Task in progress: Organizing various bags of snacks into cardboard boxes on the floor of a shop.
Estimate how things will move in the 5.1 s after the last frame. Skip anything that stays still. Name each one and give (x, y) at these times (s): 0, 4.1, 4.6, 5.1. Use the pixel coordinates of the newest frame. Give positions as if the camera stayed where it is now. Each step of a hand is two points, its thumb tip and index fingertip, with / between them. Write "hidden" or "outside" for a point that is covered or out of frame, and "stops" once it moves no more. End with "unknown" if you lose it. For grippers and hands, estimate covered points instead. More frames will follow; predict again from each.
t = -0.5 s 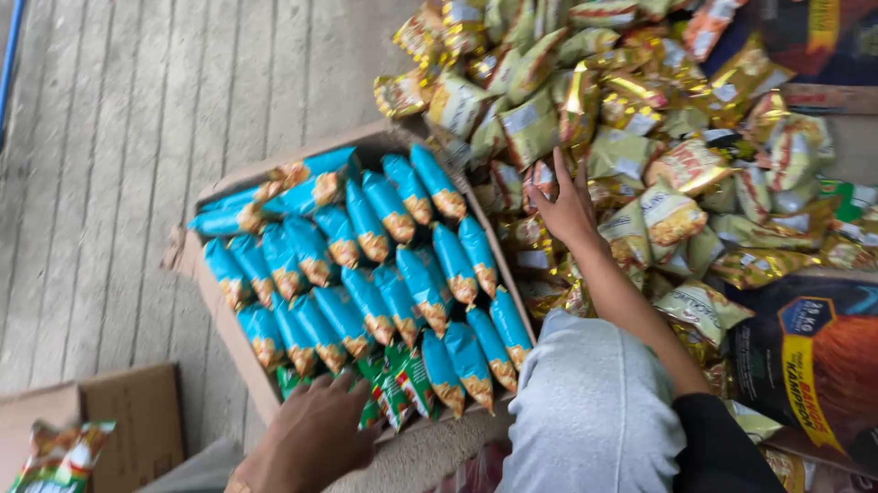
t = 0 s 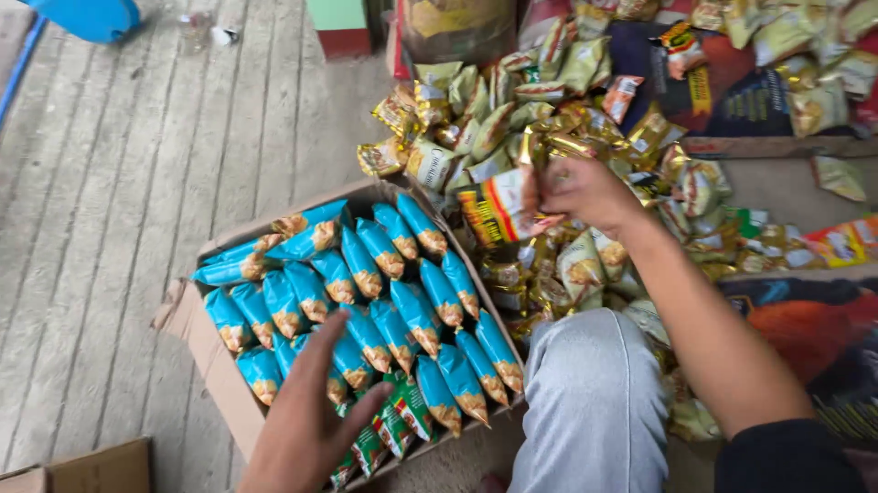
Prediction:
black Pee Wee spicy chili bag: (679, 51) (679, 51) (556, 61) (525, 99)
green Pee Wee snack bag: hidden (596, 130) (577, 145) (564, 209)
right hand: (542, 215)/(542, 201) (610, 107)/(615, 109) (582, 126)/(590, 133) (565, 187)/(565, 154)

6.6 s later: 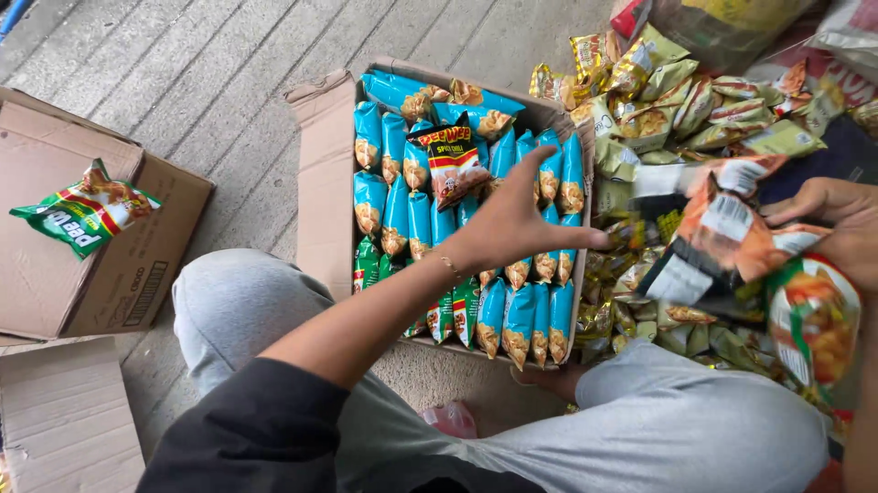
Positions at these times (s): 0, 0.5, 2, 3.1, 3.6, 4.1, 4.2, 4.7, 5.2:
green Pee Wee snack bag: (812, 326) (633, 360) (539, 298) (530, 291) (542, 249) (525, 96) (518, 112) (518, 127) (518, 139)
black and orange Pee Wee snack bag: (686, 185) (529, 214) (480, 244) stops
black and orange Pee Wee snack bag: (713, 257) (593, 277) (450, 286) stops
left hand: (596, 243)/(549, 146) (536, 223)/(493, 208) (558, 296)/(535, 250) (553, 232)/(564, 263) (562, 261)/(541, 253) (568, 298)/(555, 266) (571, 289)/(557, 255) (559, 270)/(541, 242) (557, 267)/(530, 251)
right hand: (761, 234)/(766, 226) (642, 293)/(651, 272) (554, 278)/(546, 251) (578, 261)/(563, 242) (528, 285)/(540, 239) (532, 116)/(531, 83) (529, 130)/(529, 103) (538, 129)/(536, 129) (521, 147)/(524, 136)

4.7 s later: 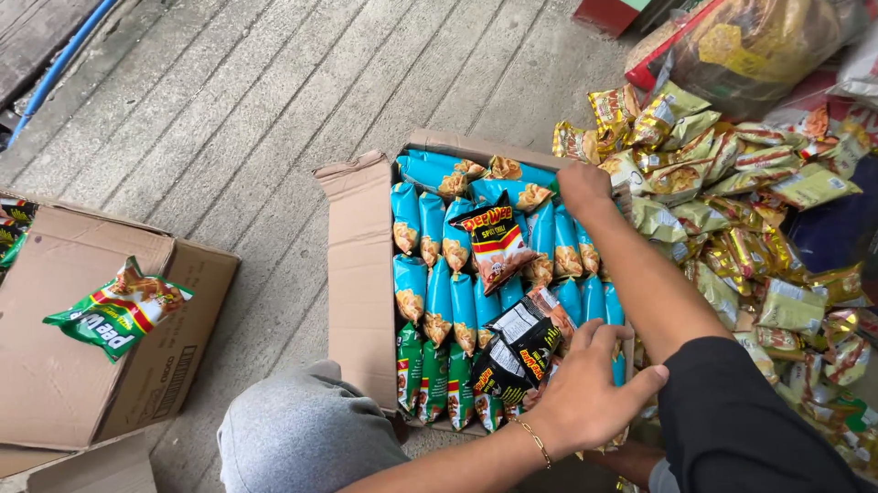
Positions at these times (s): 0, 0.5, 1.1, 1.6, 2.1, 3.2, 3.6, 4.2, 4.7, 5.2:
black Pee Wee spicy chili bag: (495, 242) (495, 242) (495, 242) (495, 242) (495, 242) (591, 155) (574, 190) hidden hidden hidden
black and orange Pee Wee snack bag: (532, 329) (532, 329) (532, 329) (532, 329) (532, 329) (532, 329) (532, 329) (532, 329) (532, 329) (576, 294)
left hand: (660, 379)/(621, 334) (656, 375)/(610, 344) (649, 359)/(613, 339) (645, 362)/(613, 350) (645, 340)/(616, 331) (571, 239)/(558, 184) (536, 216)/(508, 166) (549, 214)/(521, 155) (545, 215)/(523, 165) (625, 297)/(601, 207)
right hand: (574, 186)/(572, 185) (557, 203)/(558, 192) (535, 189)/(547, 199) (553, 195)/(557, 193) (557, 191)/(556, 193) (600, 179)/(600, 135) (593, 197)/(580, 179) (561, 206)/(548, 193) (560, 237)/(564, 208) (590, 308)/(567, 270)

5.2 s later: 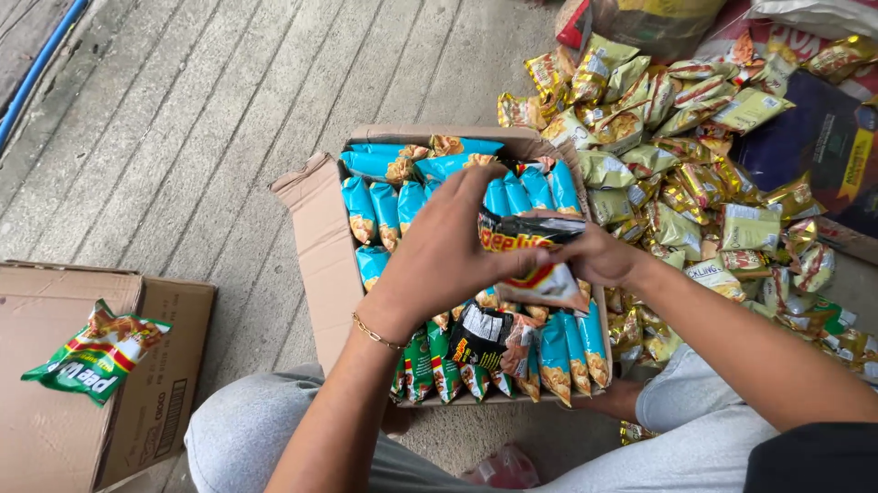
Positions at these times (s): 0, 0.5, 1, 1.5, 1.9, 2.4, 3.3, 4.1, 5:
black and orange Pee Wee snack bag: (532, 257) (540, 235) (520, 148) (520, 166) (514, 168) (512, 162) (523, 145) (522, 151) (513, 167)
left hand: (537, 239)/(502, 164) (545, 256)/(519, 230) (467, 170)/(445, 160) (457, 173)/(434, 157) (467, 177)/(444, 163) (472, 178)/(452, 161) (508, 190)/(489, 175) (520, 142)/(523, 134) (506, 159)/(503, 166)
right hand: (540, 266)/(516, 235) (550, 263)/(537, 216) (526, 160)/(520, 123) (529, 151)/(520, 149) (522, 150)/(523, 148) (512, 166)/(497, 148) (501, 176)/(504, 177) (498, 189)/(508, 160) (533, 171)/(544, 158)

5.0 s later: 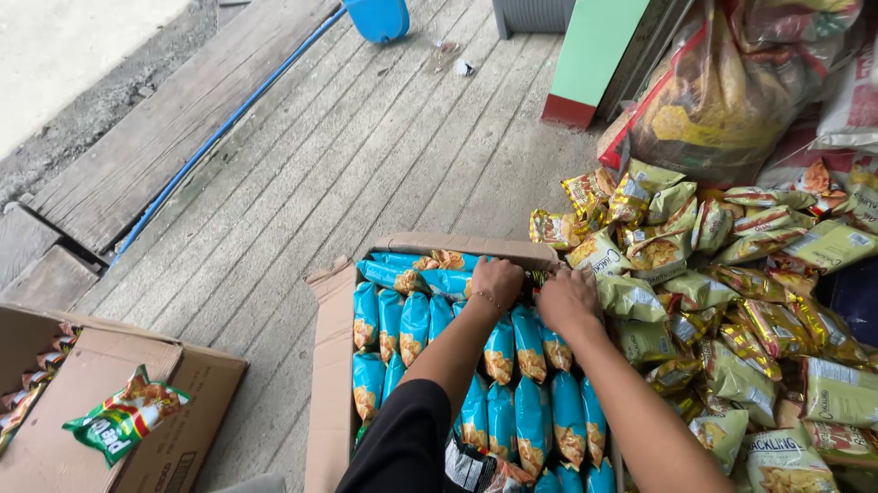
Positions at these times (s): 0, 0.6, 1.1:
left hand: (513, 277)/(512, 283) (515, 272)/(514, 277) (521, 293)/(520, 297)
right hand: (537, 293)/(552, 281) (546, 298)/(550, 287) (549, 266)/(548, 267)

